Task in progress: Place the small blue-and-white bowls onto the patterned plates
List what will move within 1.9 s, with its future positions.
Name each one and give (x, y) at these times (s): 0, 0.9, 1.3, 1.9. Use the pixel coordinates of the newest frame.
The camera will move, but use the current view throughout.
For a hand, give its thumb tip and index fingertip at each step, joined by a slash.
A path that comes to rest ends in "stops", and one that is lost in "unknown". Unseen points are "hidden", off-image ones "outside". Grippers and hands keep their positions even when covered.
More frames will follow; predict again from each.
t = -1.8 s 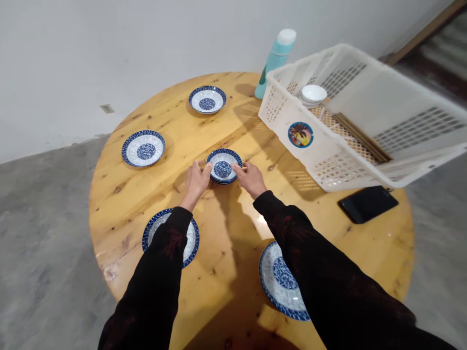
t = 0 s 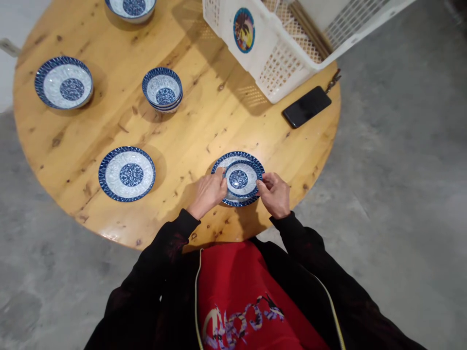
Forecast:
small blue-and-white bowl: (242, 179) (264, 175) stops
left hand: (223, 180)/(227, 174) (190, 196)/(193, 189) (180, 206)/(183, 200) (182, 204)/(184, 197)
right hand: (255, 181)/(259, 179) (262, 200)/(265, 199) (250, 191)/(257, 193) (251, 192)/(258, 192)

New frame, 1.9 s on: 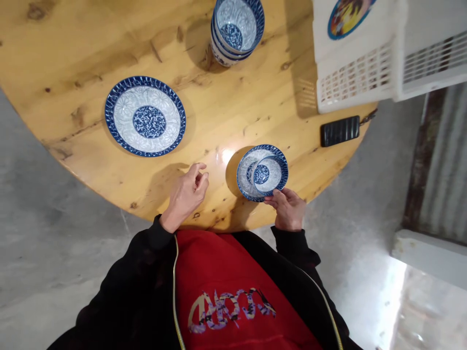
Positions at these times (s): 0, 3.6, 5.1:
small blue-and-white bowl: (238, 25) (238, 25) (231, 18)
left hand: (206, 176)/(207, 170) outside outside

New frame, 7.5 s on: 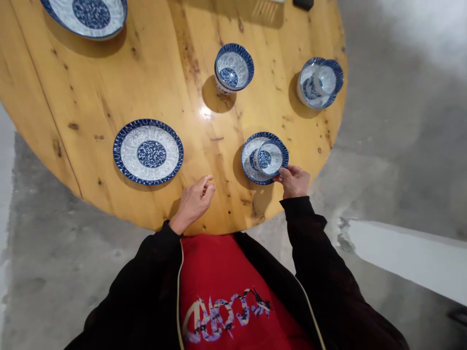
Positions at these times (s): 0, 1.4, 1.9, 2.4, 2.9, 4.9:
small blue-and-white bowl: (234, 67) (228, 65) (230, 61) (252, 59) (196, 223) outside
left hand: (211, 186)/(215, 179) (215, 84)/(207, 70) (219, 82)/(209, 63) (228, 90)/(218, 58) (182, 221)/(183, 203) outside/(12, 290)
right hand: (279, 169)/(279, 168) (246, 75)/(243, 76) (244, 77)/(241, 75) (259, 89)/(269, 86) (207, 224)/(215, 218) unknown

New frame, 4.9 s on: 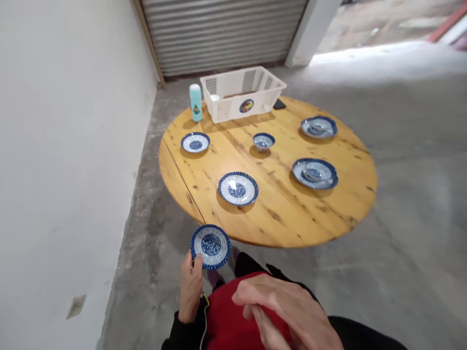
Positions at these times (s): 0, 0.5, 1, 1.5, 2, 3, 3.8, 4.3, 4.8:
small blue-and-white bowl: (210, 246) (215, 216) (239, 200) (246, 188) (247, 193) (249, 193) (240, 186) (239, 192) (239, 192)
small blue-and-white bowl: (263, 142) (263, 142) (263, 142) (263, 142) (263, 142) (263, 142) (263, 142) (263, 142) (240, 141)
left hand: (204, 253)/(205, 259) (208, 214)/(210, 218) (230, 189)/(231, 192) (235, 174)/(232, 181) (235, 177)/(232, 182) (233, 174)/(236, 179) (228, 167)/(230, 171) (202, 169)/(206, 173) (208, 154)/(211, 156)
right hand: (256, 304)/(238, 302) (230, 213)/(223, 211) (250, 190)/(249, 195) (254, 185)/(257, 191) (251, 189)/(251, 197) (250, 189)/(253, 193) (256, 176)/(259, 183) unknown

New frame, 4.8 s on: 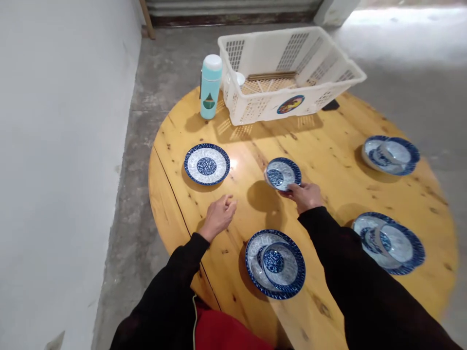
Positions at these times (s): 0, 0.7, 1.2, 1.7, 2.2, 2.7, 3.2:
small blue-and-white bowl: (282, 175) (212, 161) (209, 164) (208, 164) stops
left hand: (234, 201)/(235, 198) (199, 162)/(201, 166) (197, 163)/(199, 165) (193, 158)/(192, 162) (153, 208)/(159, 203) (154, 226)/(160, 219) (167, 222)/(173, 218)
right hand: (283, 185)/(287, 184) (221, 168)/(221, 168) (219, 170)/(219, 168) (222, 164)/(222, 164) (247, 199)/(250, 195) (220, 188)/(224, 185) (168, 295)/(160, 272)

